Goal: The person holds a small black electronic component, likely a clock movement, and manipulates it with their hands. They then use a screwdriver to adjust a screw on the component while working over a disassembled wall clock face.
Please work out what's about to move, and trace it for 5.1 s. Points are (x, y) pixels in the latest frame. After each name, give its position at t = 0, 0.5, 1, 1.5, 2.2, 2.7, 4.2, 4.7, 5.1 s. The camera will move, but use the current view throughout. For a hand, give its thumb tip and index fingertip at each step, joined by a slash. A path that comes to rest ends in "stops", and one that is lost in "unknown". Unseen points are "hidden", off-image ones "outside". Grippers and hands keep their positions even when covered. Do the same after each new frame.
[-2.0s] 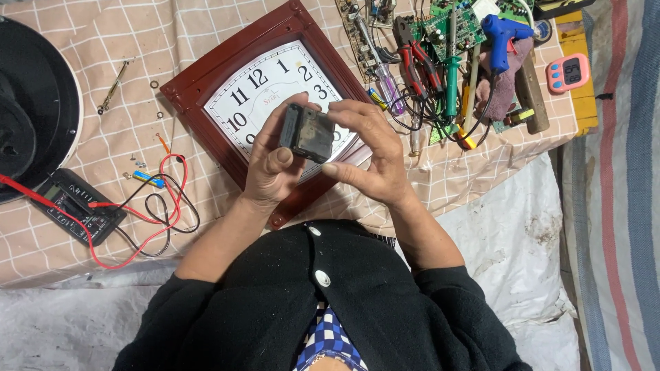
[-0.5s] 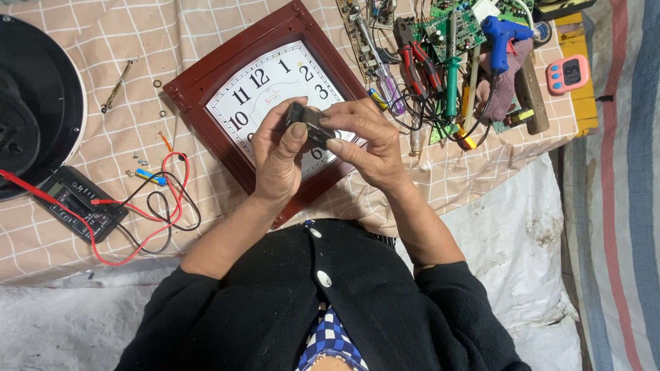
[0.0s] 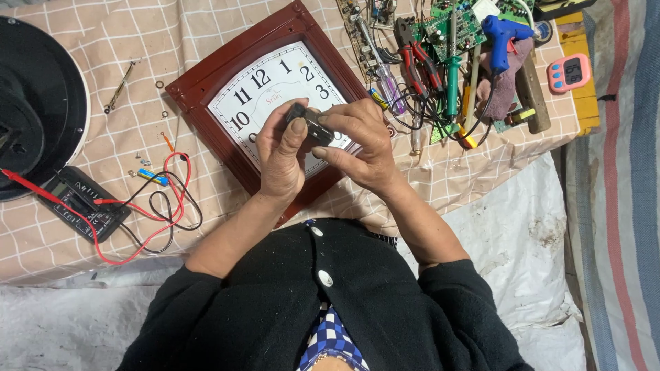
black clock movement: (310, 124) (312, 120) (320, 123) (324, 123) (327, 134) (329, 114) (306, 99) (309, 102) (309, 104)
left hand: (300, 120)/(303, 102) (300, 115)/(302, 99) (312, 115)/(311, 104) (315, 117)/(315, 107) (326, 146)/(324, 117) (324, 124)/(317, 89) (291, 88)/(301, 76) (294, 91)/(304, 83) (292, 91)/(305, 87)
right hand: (313, 152)/(318, 123) (313, 141)/(318, 121) (317, 137)/(323, 114) (321, 138)/(327, 116) (328, 149)/(334, 125) (335, 133)/(339, 112) (318, 109)/(317, 92) (321, 106)/(318, 95) (323, 104)/(316, 95)

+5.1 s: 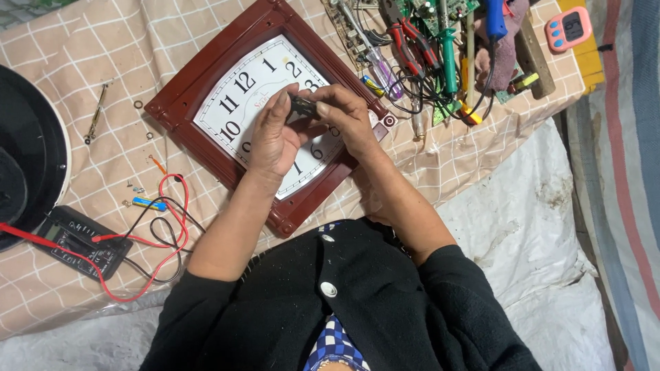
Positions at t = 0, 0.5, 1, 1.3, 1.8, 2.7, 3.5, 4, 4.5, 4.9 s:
black clock movement: (303, 106) (303, 107) (304, 108) (305, 107) (308, 108) (306, 108) (303, 110) (298, 119) (300, 120) (303, 119)
left hand: (283, 95)/(295, 87) (279, 95)/(291, 90) (276, 94)/(284, 90) (279, 96)/(286, 90) (288, 105)/(295, 97) (286, 111)/(292, 100) (299, 117)/(295, 99) (294, 122)/(289, 106) (296, 126)/(291, 109) (296, 125)/(294, 107)
right hand: (318, 104)/(309, 95) (321, 102)/(311, 98) (306, 122)/(302, 99) (313, 119)/(304, 97) (320, 116)/(309, 97) (314, 118)/(303, 91) (314, 121)/(303, 92) (310, 129)/(301, 104) stops

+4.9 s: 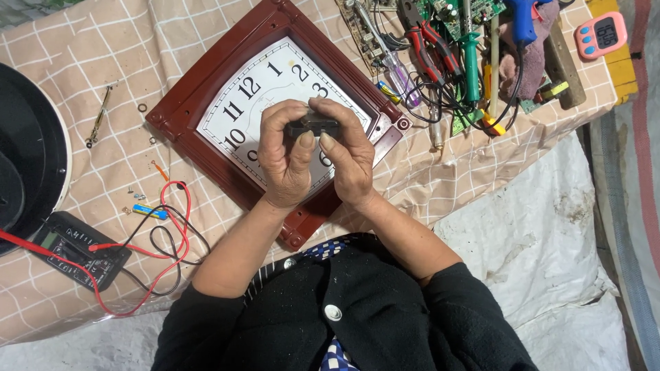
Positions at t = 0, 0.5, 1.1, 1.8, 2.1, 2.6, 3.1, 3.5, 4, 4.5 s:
black clock movement: (313, 127) (314, 130) (312, 130) (323, 138) (323, 140) (320, 139) (312, 123) (316, 123) (311, 116) (320, 115)
left hand: (305, 134)/(304, 114) (309, 139)/(305, 116) (305, 136)/(302, 116) (313, 140)/(314, 123) (312, 142)/(315, 126) (307, 145)/(311, 123) (279, 109)/(318, 93) (284, 106)/(327, 98) (285, 109)/(311, 84) (315, 124)/(309, 102)
right hand: (325, 138)/(322, 105) (326, 141)/(322, 110) (315, 141)/(316, 114) (322, 147)/(324, 126) (322, 151)/(324, 130) (327, 148)/(327, 122) (325, 145)/(342, 99) (326, 143)/(330, 119) (326, 129)/(345, 82) (330, 129)/(339, 91)

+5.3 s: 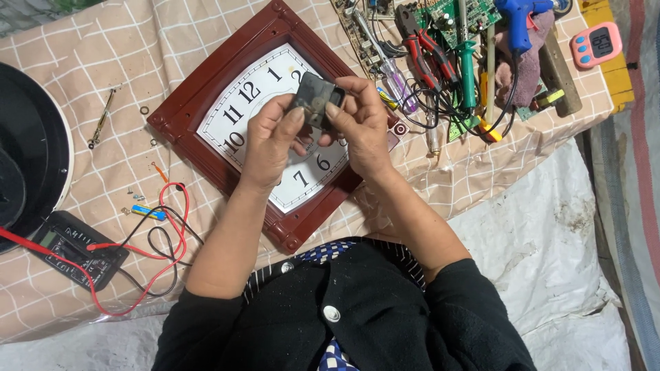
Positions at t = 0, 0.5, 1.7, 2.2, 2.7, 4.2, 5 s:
black clock movement: (317, 101) (317, 115) (317, 111) (228, 72) (346, 152) (244, 238) (141, 203)
left hand: (301, 110)/(308, 105) (307, 116)/(311, 118) (302, 107)/(314, 116) (206, 80)/(204, 74) (334, 151)/(335, 145) (234, 251)/(238, 231) (144, 211)/(139, 200)
right hand: (329, 107)/(339, 80) (325, 101)/(328, 80) (330, 95)/(335, 83) (376, 102)/(383, 92) (358, 196)/(372, 162) (179, 193)/(189, 180) (177, 175)/(183, 179)

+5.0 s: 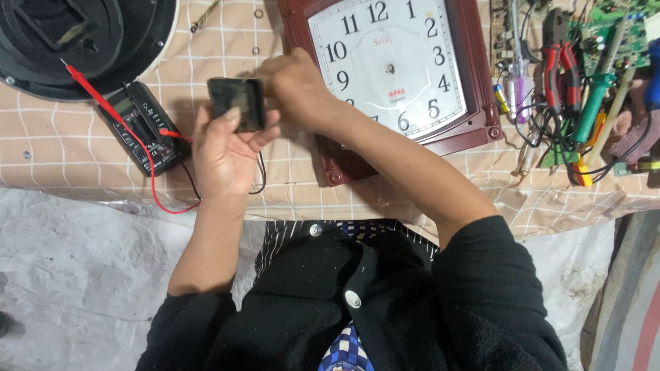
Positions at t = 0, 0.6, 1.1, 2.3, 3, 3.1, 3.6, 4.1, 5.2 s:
black clock movement: (236, 104) (447, 79) (478, 90) (465, 86) (472, 79) (471, 81) (478, 84) (481, 89) (484, 89)
tiny metal part: hidden hidden (486, 108) (470, 107) (478, 105) (478, 104) (475, 108) (476, 113) (471, 109)
left hand: (237, 113)/(233, 100) (427, 60)/(441, 71) (467, 76)/(476, 90) (458, 70)/(458, 86) (465, 64)/(463, 78) (464, 64)/(462, 78) (478, 72)/(475, 79) (480, 82)/(479, 84) (490, 82)/(485, 85)
right hand: (262, 91)/(268, 98) (465, 116)/(477, 116) (484, 113)/(488, 112) (466, 113)/(471, 111) (486, 107)/(482, 103) (480, 108)/(477, 102) (476, 113)/(475, 109) (479, 117)/(476, 117) (475, 109)/(472, 115)

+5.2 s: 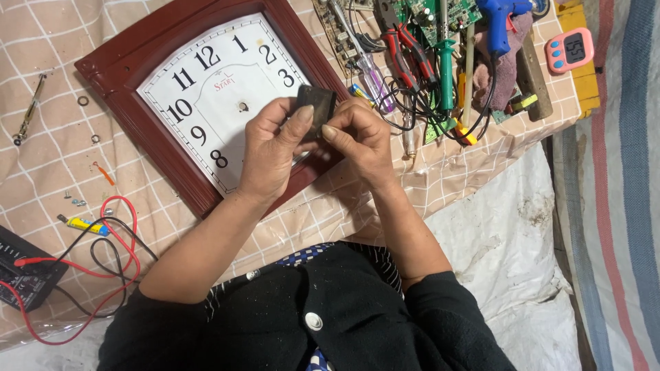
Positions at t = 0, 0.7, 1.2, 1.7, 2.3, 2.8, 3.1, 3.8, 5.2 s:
tiny metal part: (322, 128) (325, 132) (317, 137) (319, 142) hidden hidden hidden hidden hidden
left hand: (313, 106)/(317, 107) (302, 117)/(306, 114) (309, 134)/(315, 116) (317, 138)/(317, 100) (318, 139)/(319, 99) (321, 126)/(318, 92) (319, 117)/(317, 107) (309, 114)/(311, 95) (306, 119)/(304, 100)
right hand: (323, 128)/(327, 132) (329, 141)/(331, 124) (319, 144)/(321, 130) (319, 155)/(326, 134) (326, 154)/(324, 134) (323, 155)/(324, 133) (281, 131)/(271, 113) (136, 233)/(106, 236) (35, 257)/(45, 262)

